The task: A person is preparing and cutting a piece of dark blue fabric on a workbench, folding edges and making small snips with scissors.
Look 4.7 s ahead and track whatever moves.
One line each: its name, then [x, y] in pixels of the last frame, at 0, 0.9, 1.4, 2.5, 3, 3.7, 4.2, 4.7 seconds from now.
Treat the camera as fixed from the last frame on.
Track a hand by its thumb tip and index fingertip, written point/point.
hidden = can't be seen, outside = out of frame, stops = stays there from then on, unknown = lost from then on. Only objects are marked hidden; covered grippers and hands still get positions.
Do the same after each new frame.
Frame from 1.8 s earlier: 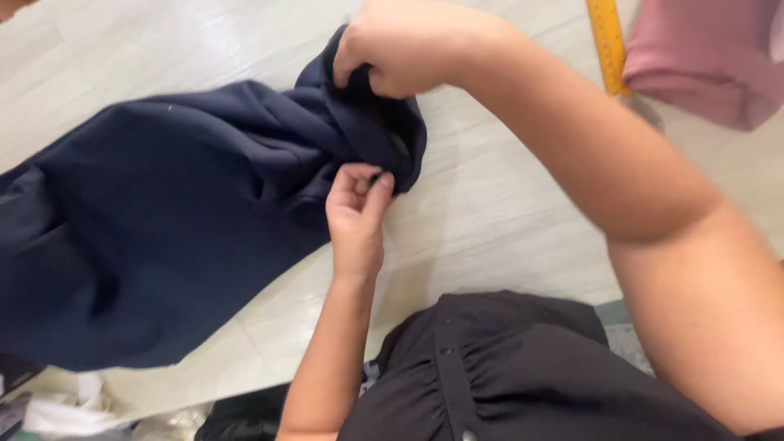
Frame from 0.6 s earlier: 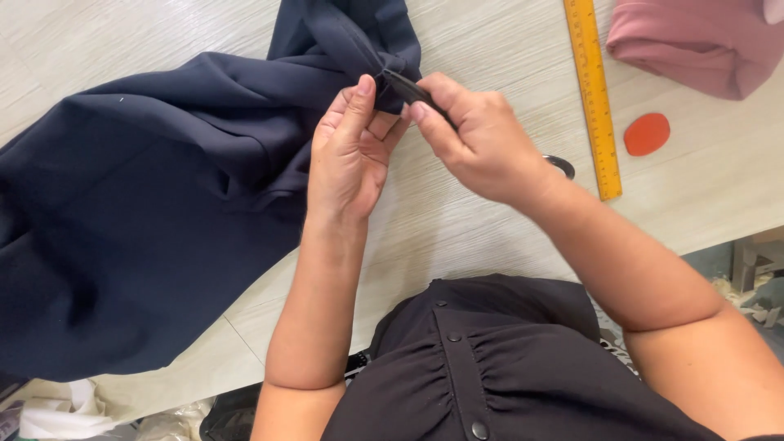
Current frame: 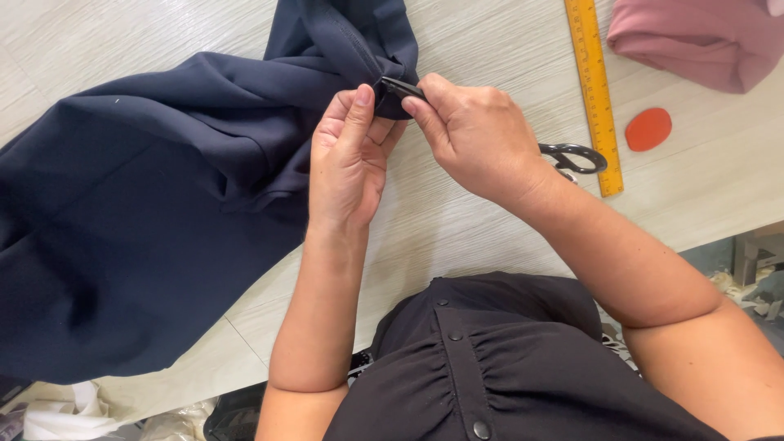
black tailor's scissors: [441, 108] [447, 134] [441, 131] [424, 112] [442, 102] [444, 130] stops
left hand: [365, 92]/[372, 103] [358, 107]/[372, 112] [362, 109]/[373, 112] [368, 118]/[360, 107] [372, 117]/[374, 127] [383, 115]/[383, 107] [381, 120]/[379, 117] [368, 119]/[371, 122]
right hand: [410, 104]/[440, 117] [422, 133]/[446, 149] [415, 124]/[439, 142] [381, 117]/[397, 126] [407, 106]/[422, 115] [417, 126]/[417, 134] [419, 123]/[427, 140] [412, 134]/[429, 151]

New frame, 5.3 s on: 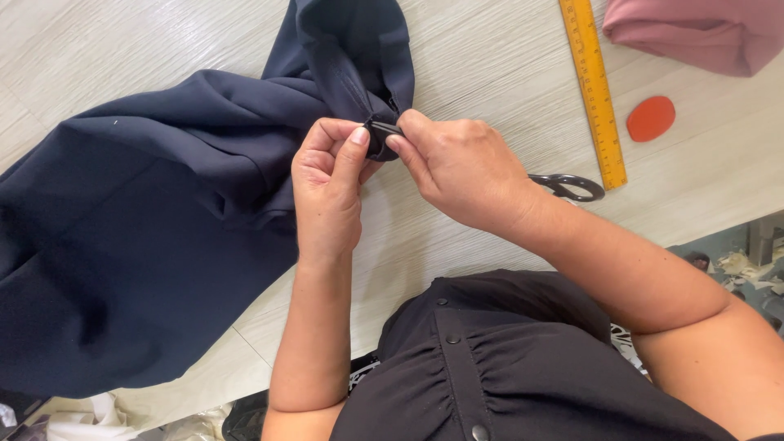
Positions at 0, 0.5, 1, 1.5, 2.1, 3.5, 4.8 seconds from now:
black tailor's scissors: [426, 142] [426, 150] [426, 144] [426, 145] [566, 96] [576, 73] [576, 73]
left hand: [360, 131]/[363, 132] [344, 135]/[352, 134] [348, 140]/[354, 138] [351, 144]/[358, 144] [342, 147]/[334, 142] [395, 106]/[395, 109] [395, 100]/[393, 105]
right hand: [398, 136]/[417, 155] [404, 149]/[420, 162] [399, 137]/[417, 159] [394, 139]/[412, 157] [506, 66]/[497, 20] [413, 113]/[407, 90] [422, 102]/[403, 112]

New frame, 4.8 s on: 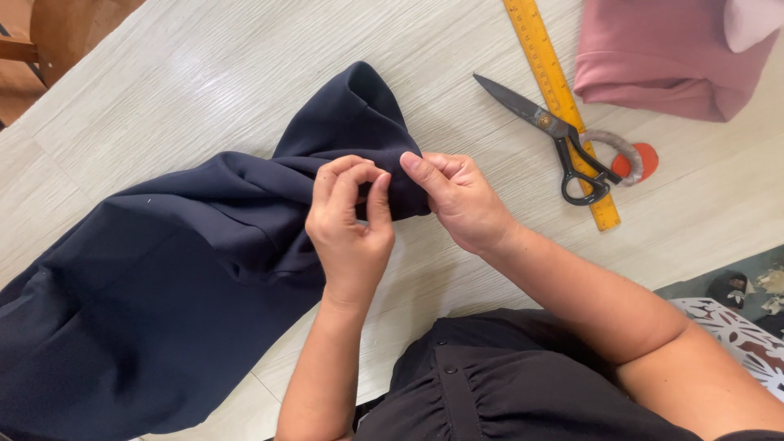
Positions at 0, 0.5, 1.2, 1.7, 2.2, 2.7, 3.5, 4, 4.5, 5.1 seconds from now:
dark blue fabric garment: [208, 282] [205, 282] [205, 283] [203, 286] [198, 287] [189, 288] [190, 296] stops
left hand: [380, 173]/[380, 177] [390, 185]/[382, 187] [386, 192]/[384, 191] [332, 189]/[338, 192] [364, 225]/[358, 211] [346, 261]/[350, 256] [332, 222]/[341, 200] [373, 237]/[347, 213] [370, 242]/[351, 218] [338, 252]/[323, 236]
right hand: [413, 160]/[397, 170] [400, 157]/[378, 174] [409, 172]/[389, 174] [411, 171]/[392, 169] [404, 180]/[389, 154] [393, 147]/[385, 142] [345, 93]/[352, 54] [365, 222]/[365, 199] [393, 171]/[390, 176] [397, 110]/[392, 103]

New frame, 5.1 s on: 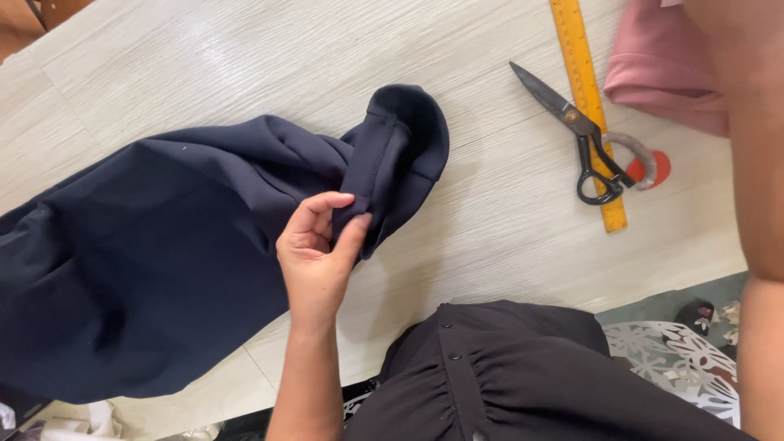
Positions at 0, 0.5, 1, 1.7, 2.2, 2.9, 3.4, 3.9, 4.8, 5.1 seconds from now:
dark blue fabric garment: [214, 243] [209, 246] [207, 268] [224, 261] [226, 260] [222, 252] [221, 247] [218, 246] [228, 245] [230, 244]
left hand: [364, 217]/[351, 199] [360, 204]/[349, 186] [416, 234]/[402, 205] [399, 222]/[395, 201] [398, 224]/[394, 206] [389, 222]/[371, 207] [370, 230]/[378, 252] [371, 239]/[382, 259] [399, 257]/[404, 266] [391, 249]/[398, 261]
right hand: [448, 77]/[443, 69] [371, 196]/[371, 192] [504, 17]/[516, 25] [412, 208]/[414, 205] [428, 193]/[424, 200] [396, 183]/[382, 153] [388, 218]/[386, 210] [389, 198]/[390, 203] [405, 231]/[422, 234] [423, 211]/[426, 213]

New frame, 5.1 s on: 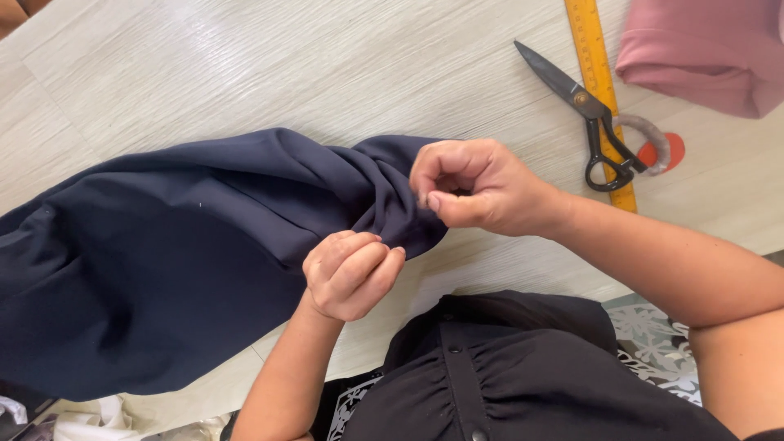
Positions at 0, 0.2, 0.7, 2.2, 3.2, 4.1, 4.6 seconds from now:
left hand: [389, 246]/[397, 257] [383, 231]/[390, 250] [358, 239]/[366, 250] [407, 219]/[402, 223] [394, 216]/[398, 222] [379, 223]/[388, 230] [392, 218]/[395, 223]
right hand: [422, 205]/[426, 207] [414, 210]/[417, 214] [394, 222]/[396, 221] [402, 188]/[403, 191] [399, 208]/[401, 201] [441, 159]/[441, 165] [403, 204]/[413, 205]

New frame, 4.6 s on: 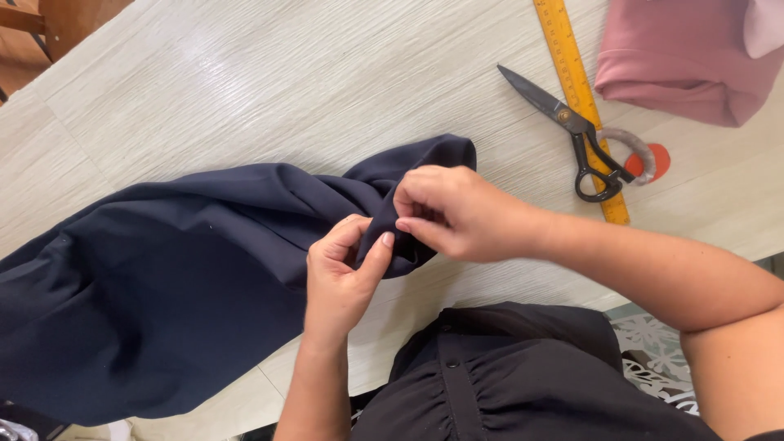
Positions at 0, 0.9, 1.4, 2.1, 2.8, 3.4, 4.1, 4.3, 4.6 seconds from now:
dark blue fabric garment: [227, 272] [223, 271] [225, 271] [207, 285] [213, 272] [207, 267] [211, 267] [211, 266] [205, 264]
left hand: [390, 235]/[393, 239] [378, 229]/[385, 240] [382, 237]/[383, 247] [346, 239]/[336, 263] [395, 255]/[388, 240] [339, 214]/[361, 239] [364, 226]/[375, 248] [367, 219]/[373, 238] [299, 234]/[304, 245]
right hand: [400, 221]/[410, 222] [391, 217]/[393, 210] [393, 221]/[402, 225] [420, 132]/[419, 131] [377, 188]/[373, 190] [401, 207]/[408, 210] [388, 203]/[397, 210] [392, 217]/[393, 218] [440, 129]/[444, 136]

